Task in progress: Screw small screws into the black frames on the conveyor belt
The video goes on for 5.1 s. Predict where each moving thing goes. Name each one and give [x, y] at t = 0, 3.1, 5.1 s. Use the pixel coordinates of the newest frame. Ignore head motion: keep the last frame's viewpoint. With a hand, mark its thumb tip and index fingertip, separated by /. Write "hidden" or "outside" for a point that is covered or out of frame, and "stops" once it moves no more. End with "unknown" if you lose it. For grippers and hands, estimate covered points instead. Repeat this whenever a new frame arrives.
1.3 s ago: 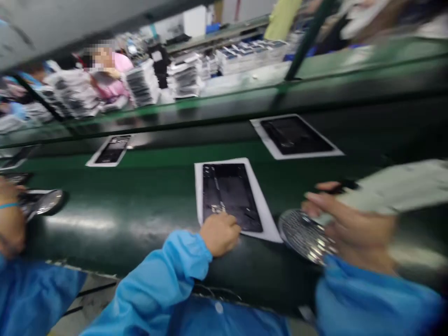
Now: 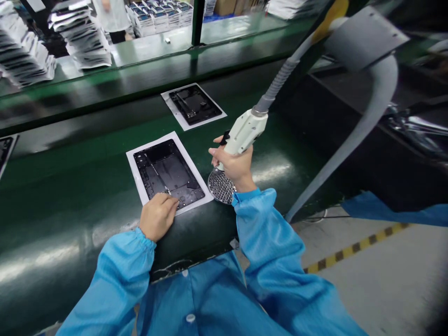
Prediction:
white electric screwdriver: [242, 133] [252, 137] hidden
left hand: [177, 202]/[179, 200] [169, 192]/[169, 190] [185, 207]/[189, 201]

